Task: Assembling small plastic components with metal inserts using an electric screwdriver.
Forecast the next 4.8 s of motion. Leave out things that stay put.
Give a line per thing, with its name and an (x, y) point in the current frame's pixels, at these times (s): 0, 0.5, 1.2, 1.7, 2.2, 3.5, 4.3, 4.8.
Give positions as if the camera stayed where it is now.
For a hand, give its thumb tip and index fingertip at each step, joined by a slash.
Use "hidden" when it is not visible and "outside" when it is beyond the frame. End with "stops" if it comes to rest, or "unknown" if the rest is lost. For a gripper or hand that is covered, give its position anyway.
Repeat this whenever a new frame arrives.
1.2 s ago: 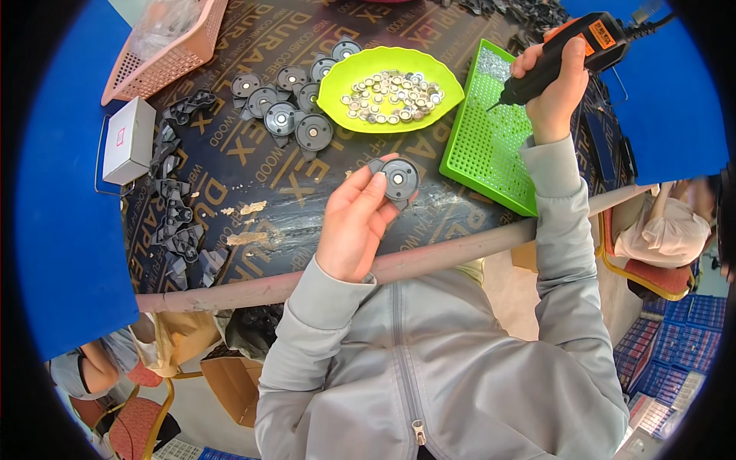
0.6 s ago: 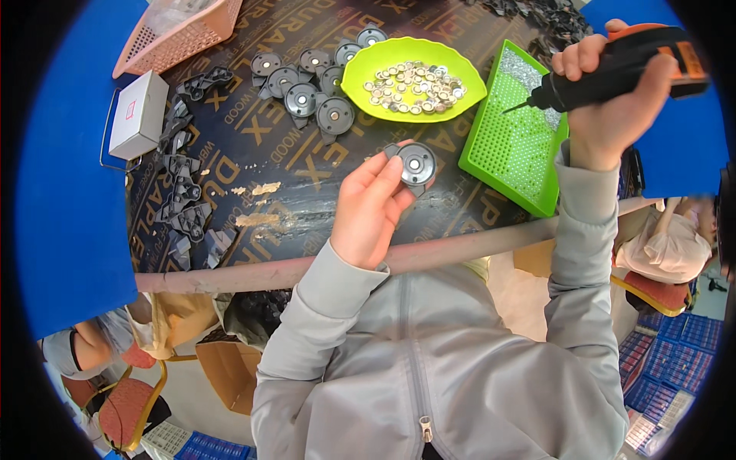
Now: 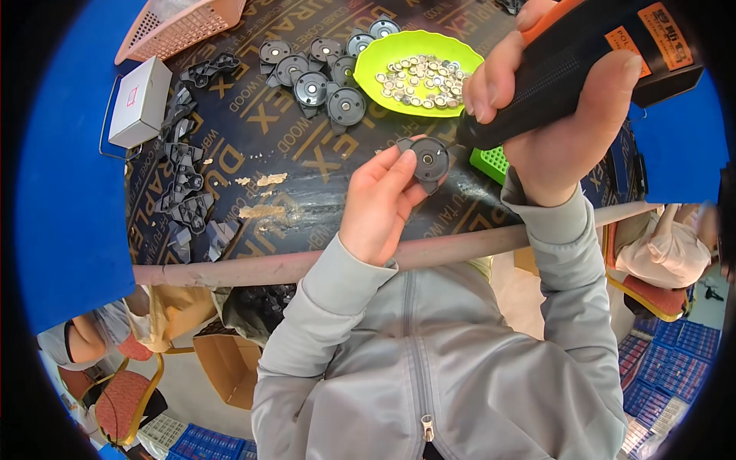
black and orange electric screwdriver: (575, 71) (578, 80) (576, 76) (567, 86) (583, 100) (598, 69) (590, 110) (572, 104)
right hand: (652, 59)/(515, 21) (647, 62)/(527, 13) (658, 85)/(525, 11) (650, 152)/(510, 32) (668, 173)/(563, 27) (612, 54)/(587, 48) (708, 192)/(553, 27) (676, 167)/(521, 46)

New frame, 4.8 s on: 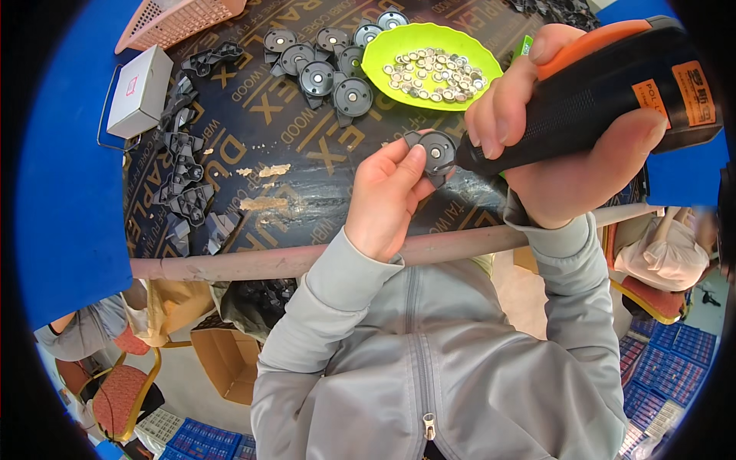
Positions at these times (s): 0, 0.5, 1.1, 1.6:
black and orange electric screwdriver: (589, 103) (581, 151) (633, 204) (611, 179)
round dark gray plastic part with metal insert: (435, 154) (437, 157) (412, 215) hidden
left hand: (422, 146)/(441, 140) (426, 150)/(442, 137) (404, 222)/(424, 202) (282, 299)/(280, 284)
right hand: (685, 171)/(540, 43) (651, 213)/(540, 92) (653, 290)/(637, 133) (573, 170)/(597, 135)

